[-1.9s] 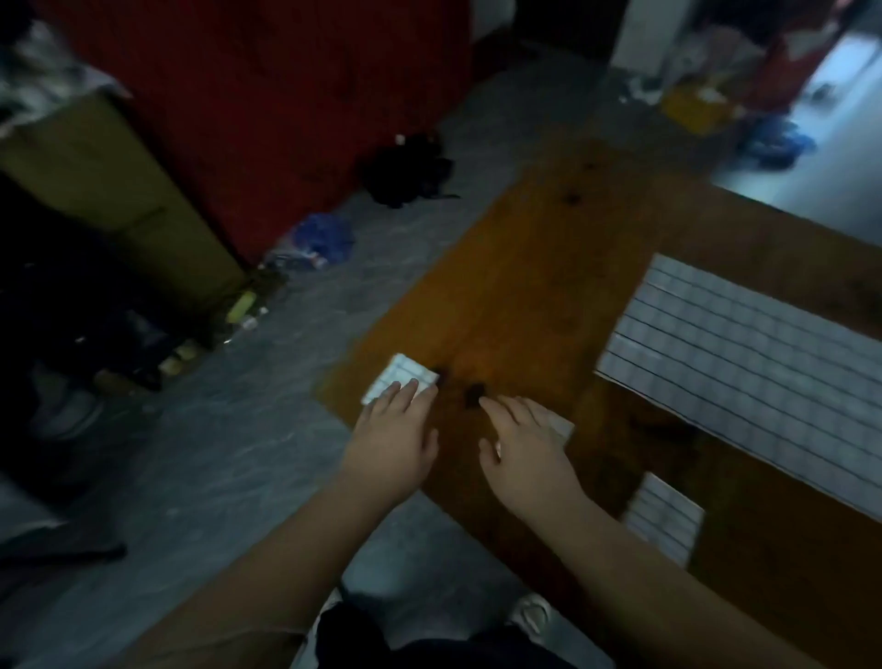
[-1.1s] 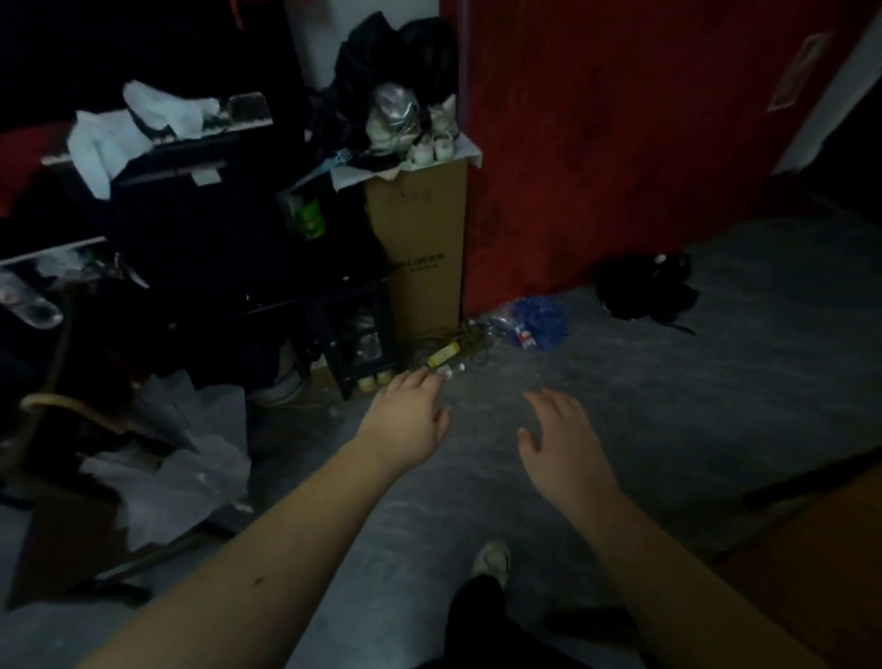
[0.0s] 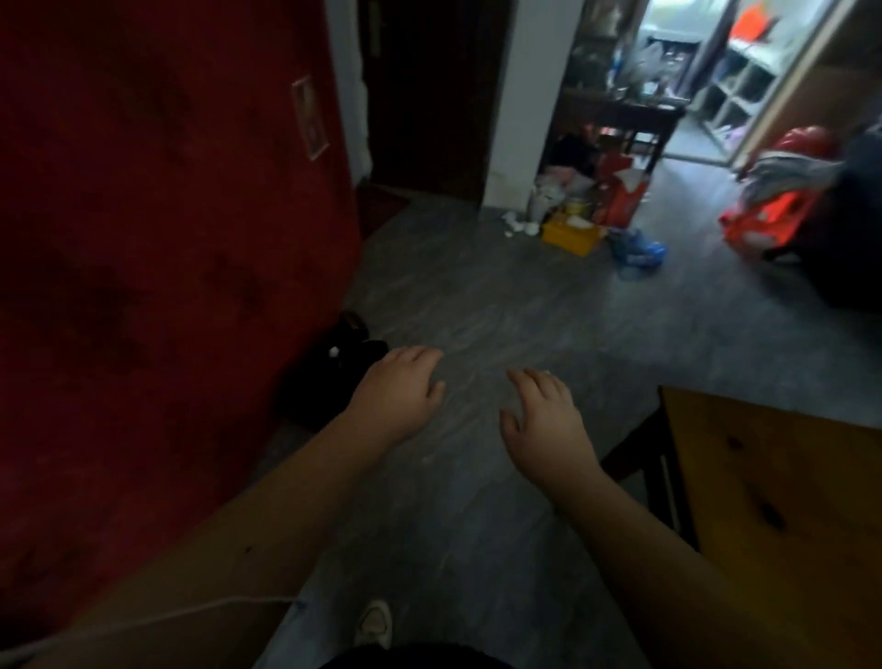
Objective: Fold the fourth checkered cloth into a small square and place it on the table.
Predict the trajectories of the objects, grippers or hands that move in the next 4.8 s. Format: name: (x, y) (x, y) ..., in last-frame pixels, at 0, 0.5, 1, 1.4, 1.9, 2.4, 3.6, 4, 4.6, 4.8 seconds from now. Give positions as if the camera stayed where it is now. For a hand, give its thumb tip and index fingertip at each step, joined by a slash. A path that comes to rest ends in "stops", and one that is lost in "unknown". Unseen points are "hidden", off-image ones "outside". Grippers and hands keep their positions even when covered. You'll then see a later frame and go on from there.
left hand: (443, 381)/(439, 348) (573, 273)/(577, 256) (711, 230)/(718, 222) (797, 230)/(814, 228) outside outside outside outside outside outside
right hand: (505, 414)/(517, 378) (607, 291)/(623, 275) (732, 252)/(752, 244) (808, 250)/(835, 255) outside outside outside outside (881, 462)/outside (862, 451)/(874, 482)

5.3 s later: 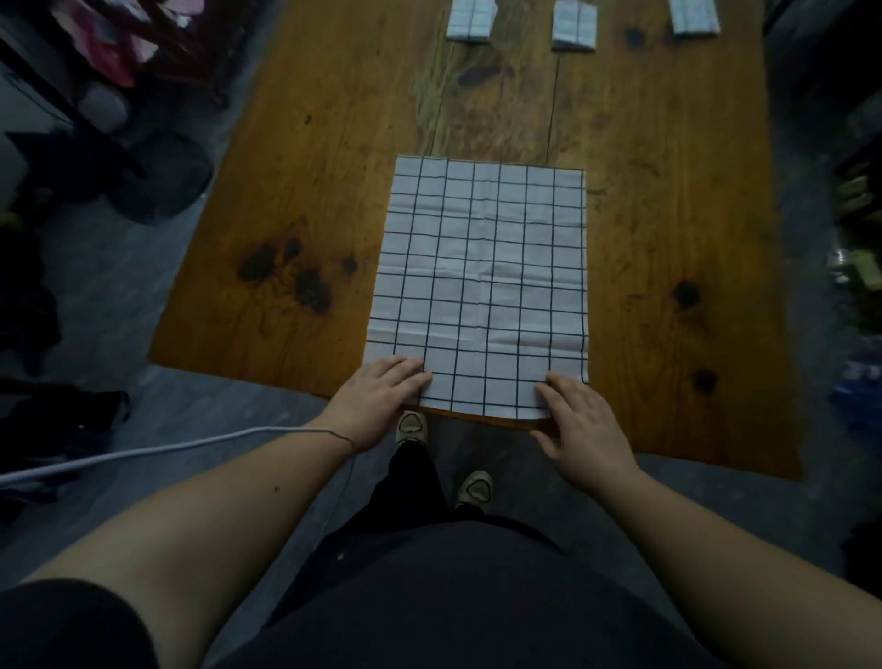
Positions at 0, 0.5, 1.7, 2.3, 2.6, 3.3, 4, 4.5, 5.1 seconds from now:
white checkered cloth: (481, 279) (493, 293) (487, 203) (486, 203) (489, 209) (489, 204) (491, 202) (496, 213) (497, 209)
left hand: (397, 406)/(425, 369) (390, 399)/(398, 395) (433, 170)/(442, 151) (409, 289)/(419, 257) (419, 310)/(419, 272) (456, 279)/(465, 273) (469, 312)/(474, 274) (425, 314)/(418, 273) (422, 308)/(426, 273)
right hand: (534, 431)/(542, 380) (567, 429)/(555, 414) (575, 192)/(584, 183) (520, 330)/(524, 295) (523, 321)/(539, 287) (502, 297)/(500, 290) (480, 313)/(488, 283) (558, 329)/(584, 302) (548, 330)/(557, 300)

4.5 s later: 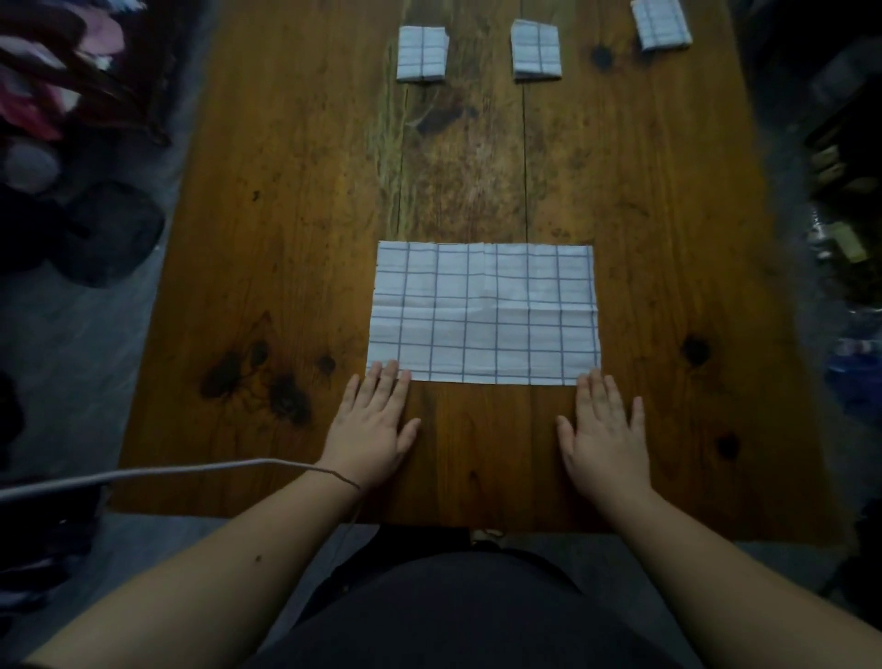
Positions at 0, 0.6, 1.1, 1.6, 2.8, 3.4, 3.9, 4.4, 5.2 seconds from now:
white checkered cloth: (484, 312) (484, 311) (487, 307) (482, 315) (630, 594) (787, 610) (643, 342) (626, 479) (586, 445)
left hand: (418, 414)/(403, 365) (414, 409)/(412, 365) (461, 373)/(466, 365) (468, 373)/(466, 361) (668, 417)/(717, 396) unknown
right hand: (565, 413)/(588, 374) (555, 418)/(559, 376) (500, 373)/(497, 369) (496, 373)/(494, 371) (811, 471)/(795, 497) outside outside outside/(818, 237) (763, 342)/(789, 228)

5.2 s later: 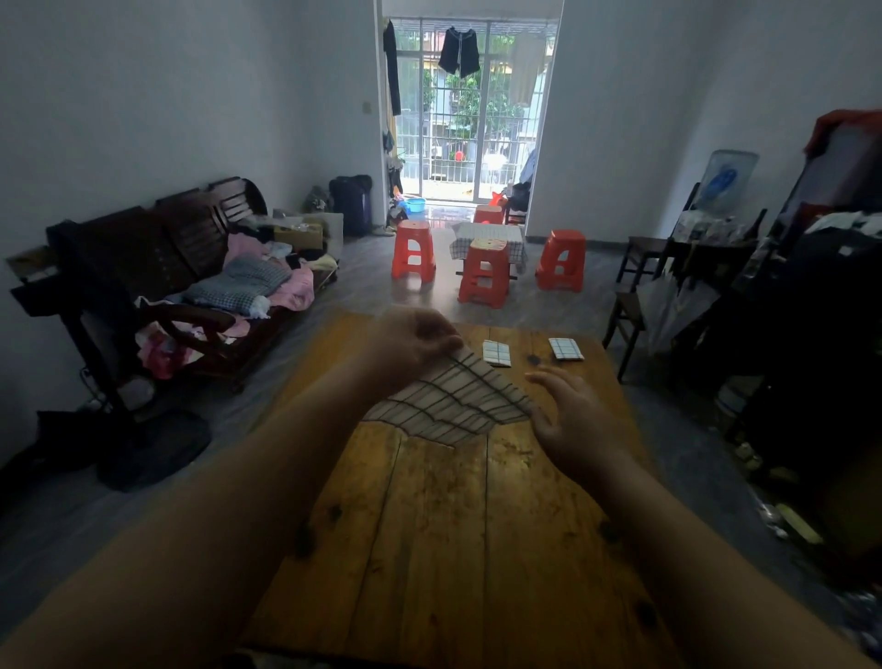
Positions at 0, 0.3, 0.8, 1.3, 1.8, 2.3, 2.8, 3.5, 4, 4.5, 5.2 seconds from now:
white checkered cloth: (452, 400) (446, 436) (462, 459) (503, 489) (484, 503) (489, 512) (493, 485) (497, 496) (500, 483) (488, 490) (470, 481)
left hand: (454, 343)/(461, 342) (466, 360)/(470, 360) (456, 391)/(457, 394) (510, 477)/(511, 437) (493, 470)/(492, 485) (498, 462)/(504, 467) (444, 465)/(455, 465) (475, 463)/(480, 469) (480, 468)/(488, 455) (498, 446)/(501, 439) (461, 422)/(465, 424)
right hand: (526, 409)/(525, 375) (489, 402)/(483, 405) (497, 430)/(494, 437) (526, 417)/(528, 401) (509, 455)/(507, 457) (506, 456)/(502, 459) (536, 437)/(532, 441) (520, 436)/(516, 440) (514, 439)/(510, 441) (512, 447)/(505, 453) (498, 475)/(504, 450)

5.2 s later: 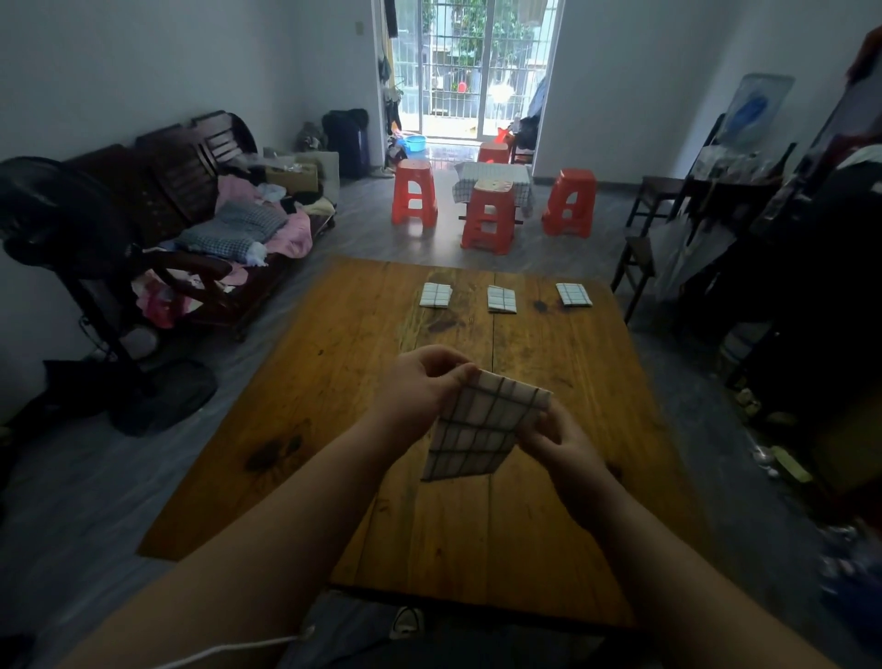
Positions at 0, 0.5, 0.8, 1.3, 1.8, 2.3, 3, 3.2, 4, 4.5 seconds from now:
white checkered cloth: (480, 425) (485, 436) (484, 435) (484, 459) (495, 458) (493, 467) (481, 473) (471, 460) (486, 498) (454, 494)
left hand: (470, 365)/(474, 367) (462, 420)/(463, 422) (448, 424)/(454, 417) (446, 422)/(464, 419) (489, 411)/(501, 399) (492, 408)/(491, 413) (479, 414)/(481, 419) (466, 406)/(468, 410) (496, 452)/(494, 453) (445, 441)/(451, 438)
right hand: (508, 419)/(515, 394) (507, 421)/(504, 405) (509, 432)/(507, 408) (542, 451)/(518, 446) (496, 420)/(494, 429) (504, 423)/(497, 435) (487, 432)/(482, 442) (495, 432)/(489, 445) (499, 462)/(490, 467) (477, 468)/(466, 469)

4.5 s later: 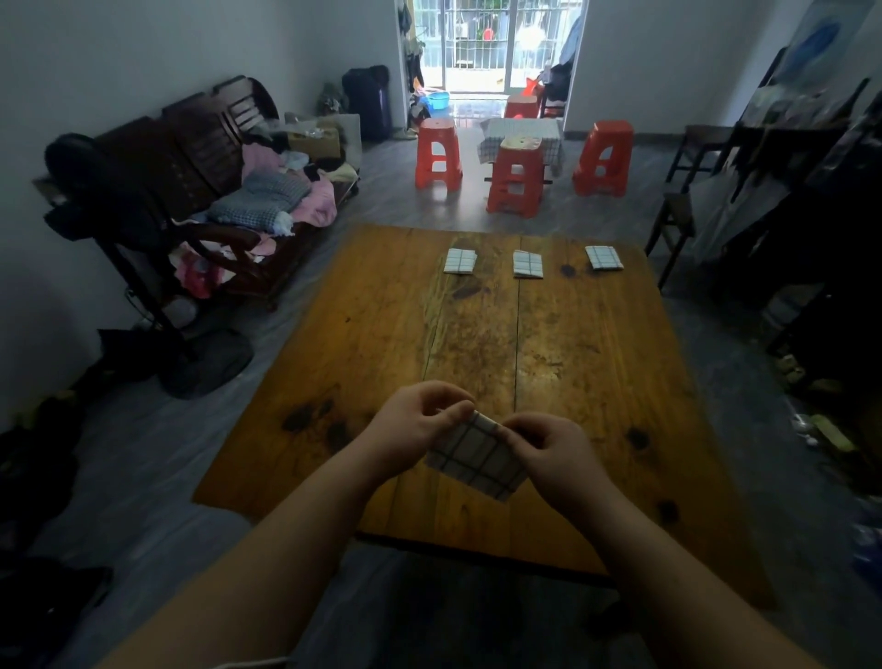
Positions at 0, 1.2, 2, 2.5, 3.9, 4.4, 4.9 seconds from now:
white checkered cloth: (477, 454) (543, 631) outside outside (729, 136) (625, 121) (552, 119)
left hand: (469, 404)/(475, 401) (517, 532)/(521, 530) outside outside (714, 137)/(717, 139) (616, 125)/(618, 125) (549, 123)/(549, 124)
right hand: (500, 430)/(489, 431) (577, 649)/(574, 632) outside outside (742, 134)/(739, 137) (633, 118)/(631, 119) (557, 117)/(556, 119)

